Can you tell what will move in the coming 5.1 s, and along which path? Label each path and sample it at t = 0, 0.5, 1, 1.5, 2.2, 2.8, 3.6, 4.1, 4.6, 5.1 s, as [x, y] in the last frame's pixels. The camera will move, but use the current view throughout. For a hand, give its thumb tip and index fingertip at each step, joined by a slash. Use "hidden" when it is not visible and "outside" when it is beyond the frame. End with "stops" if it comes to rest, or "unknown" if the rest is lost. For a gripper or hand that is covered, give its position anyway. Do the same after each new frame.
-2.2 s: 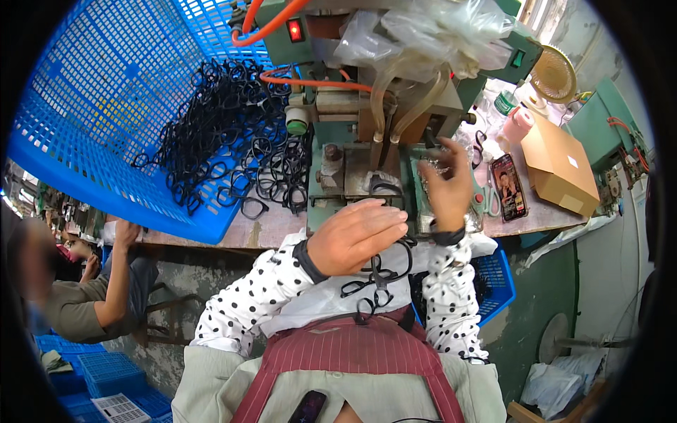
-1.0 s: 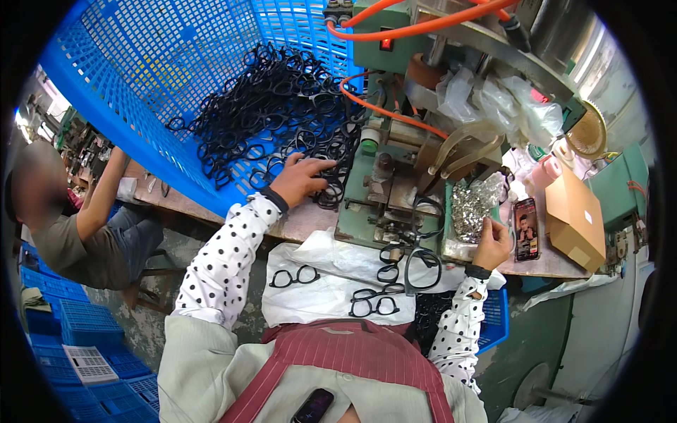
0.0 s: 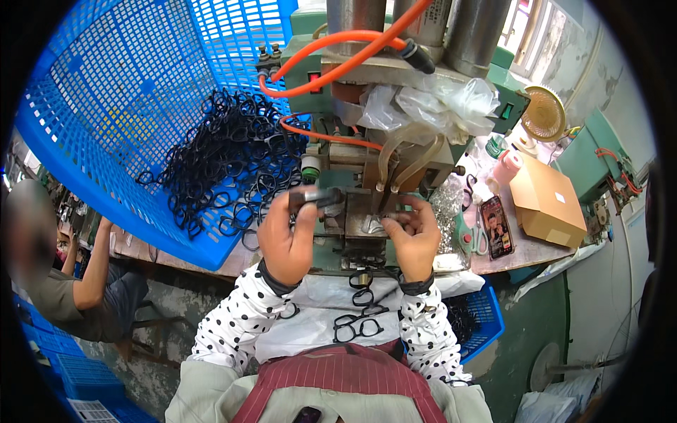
black eyeglass frame: [317, 198] [386, 273] [379, 277] [371, 280] [371, 280] [371, 280] hidden hidden hidden hidden
black eyeglass frame: hidden hidden hidden hidden [255, 193] [358, 230] [359, 275] [372, 277] stops
black eyeglass frame: hidden hidden hidden hidden hidden hidden hidden [245, 241] [271, 209] [365, 232]
left hand: [311, 206]/[310, 192] [377, 281]/[399, 271] [387, 275]/[407, 263] [284, 211]/[286, 204] [266, 201]/[268, 202] [351, 266]/[368, 258] [381, 272]/[401, 263] [250, 237]/[252, 231] [260, 199]/[262, 199] [380, 279]/[396, 262]
right hand: [385, 220]/[396, 202] [403, 210]/[423, 188] [451, 231]/[453, 229] [452, 223]/[455, 218] [416, 222]/[416, 213] [374, 214]/[398, 192] [450, 228]/[451, 225] [453, 227]/[455, 225] [430, 224]/[433, 219] [382, 223]/[394, 201]

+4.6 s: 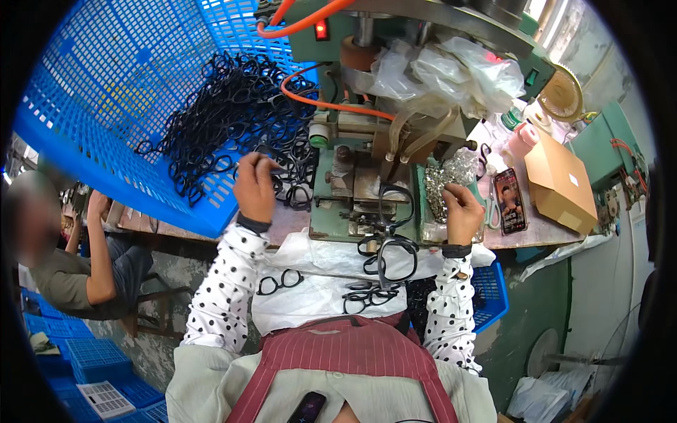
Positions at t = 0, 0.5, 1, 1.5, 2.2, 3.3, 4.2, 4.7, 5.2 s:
black eyeglass frame: [275, 169] [382, 192] [336, 143] [394, 240] [381, 257] [381, 257] [381, 257] hidden hidden
black eyeglass frame: hidden hidden hidden hidden hidden [376, 191] [319, 111] [205, 104] hidden
left hand: [263, 160]/[266, 159] [393, 247]/[411, 229] [341, 160]/[341, 143] [390, 244]/[414, 230] [372, 238]/[386, 214] [391, 244]/[410, 225] [319, 128]/[330, 115] [210, 141]/[192, 131] [340, 133]/[337, 137]
right hand: [445, 191]/[448, 186] [396, 186]/[409, 164] [383, 176]/[412, 155] [449, 174]/[465, 161] [466, 197]/[466, 194] [400, 190]/[416, 166] [392, 178]/[424, 149] [394, 174]/[424, 147] [398, 174]/[432, 144]

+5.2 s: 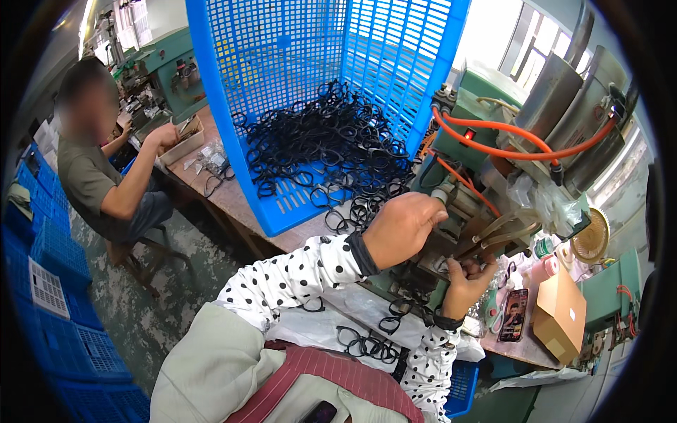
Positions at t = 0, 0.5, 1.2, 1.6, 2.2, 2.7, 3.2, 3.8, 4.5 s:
bunch of black eyeglass frames: [368, 346] [368, 346] [368, 346] [368, 346] [368, 346] [311, 305] hidden hidden hidden
white plastic sheet: [344, 323] [344, 323] [344, 323] [344, 323] [344, 323] [342, 318] [329, 307] [350, 330] [350, 330]
left hand: [442, 216]/[437, 217] [433, 215]/[435, 216] [366, 111]/[352, 106] [372, 124]/[356, 127] [365, 207]/[364, 196] [308, 270]/[306, 256] [290, 311]/[299, 299] [253, 289]/[184, 248] [323, 294]/[337, 268]
right hand: [451, 261]/[484, 248] [449, 261]/[478, 259] [465, 298]/[481, 285] [469, 297]/[480, 281] [479, 277]/[486, 273] [308, 317]/[306, 299] [382, 329]/[387, 319] [429, 346]/[433, 343] [432, 311]/[454, 298]

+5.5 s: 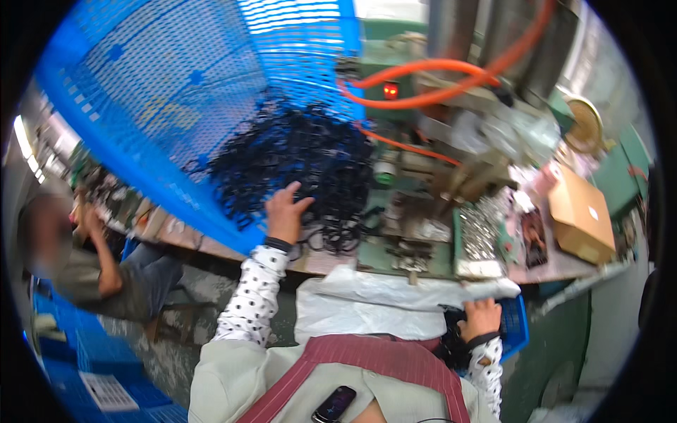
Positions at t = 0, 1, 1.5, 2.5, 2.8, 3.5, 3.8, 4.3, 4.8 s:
black eyeglass frame: hidden [444, 272] [437, 277] [430, 325] stops
black eyeglass frame: hidden hidden hidden [384, 224] [422, 233] [435, 270] [441, 269] [383, 320] [383, 320]
left hand: [300, 209]/[310, 200] [425, 278]/[447, 268] [433, 279]/[453, 268] [388, 245]/[402, 231] [430, 275]/[450, 259] [430, 281]/[453, 271] [434, 279]/[456, 270] [351, 229]/[352, 219] [322, 214]/[317, 208]
right hand: [461, 318]/[463, 304] [486, 232]/[488, 228] [493, 234]/[493, 232] [451, 224]/[464, 209] [440, 233]/[457, 213] [476, 221]/[493, 204] [484, 246]/[491, 241] [493, 235]/[493, 232] [489, 236]/[490, 232]

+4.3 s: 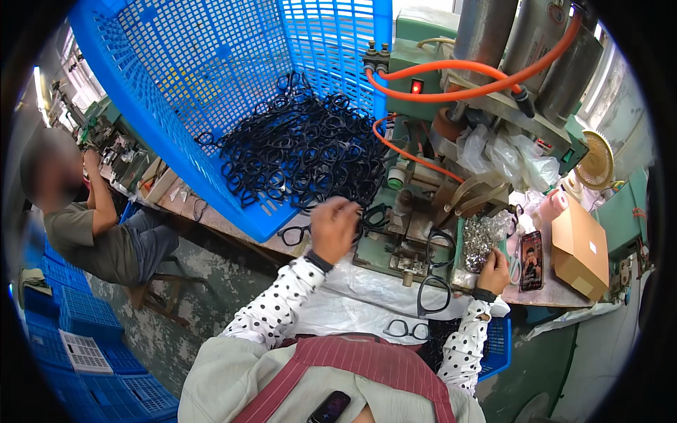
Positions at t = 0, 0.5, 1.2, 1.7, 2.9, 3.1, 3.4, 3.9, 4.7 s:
black eyeglass frame: hidden [315, 199] [423, 234] [434, 273] [364, 305] stops
black eyeglass frame: hidden hidden hidden hidden [334, 182] [385, 222] [430, 236] [423, 270] [435, 275]
left hand: [356, 222]/[358, 212] [330, 203]/[325, 197] [432, 286]/[450, 269] [427, 281]/[451, 278] [345, 183]/[337, 178] [376, 222]/[389, 210] [430, 271]/[449, 259] [426, 295]/[444, 283] [428, 285]/[451, 276]
right hand: [493, 253]/[494, 250] [489, 253]/[491, 248] [442, 231]/[466, 214] [480, 233]/[498, 223] [489, 249]/[491, 246] [479, 236]/[480, 231] [453, 238]/[458, 225] [437, 225]/[465, 206] [478, 227]/[496, 217]

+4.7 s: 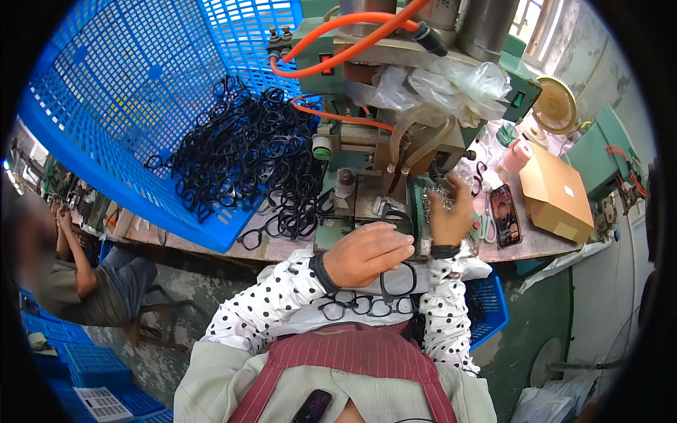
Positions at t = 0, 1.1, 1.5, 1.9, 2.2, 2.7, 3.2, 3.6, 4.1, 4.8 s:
black eyeglass frame: hidden hidden hidden [273, 155] [327, 196] [395, 247] [409, 234] [409, 234] hidden hidden
black eyeglass frame: hidden hidden hidden hidden hidden hidden hidden hidden [300, 163] [383, 254]
left hand: [391, 263]/[411, 250] [249, 160]/[253, 155] [256, 171]/[265, 156] [280, 155]/[283, 155] [329, 212]/[336, 195] [389, 262]/[406, 248] [363, 230]/[362, 209] [316, 177]/[306, 176] [308, 179]/[293, 160] [383, 277]/[403, 267]
right hand: [437, 193]/[454, 179] [458, 212]/[459, 209] [455, 212]/[454, 207] [402, 211]/[410, 193] [391, 198]/[414, 175] [448, 216]/[457, 206] [461, 209]/[464, 202] [461, 211]/[461, 201] [437, 200]/[441, 184] [389, 198]/[413, 177]

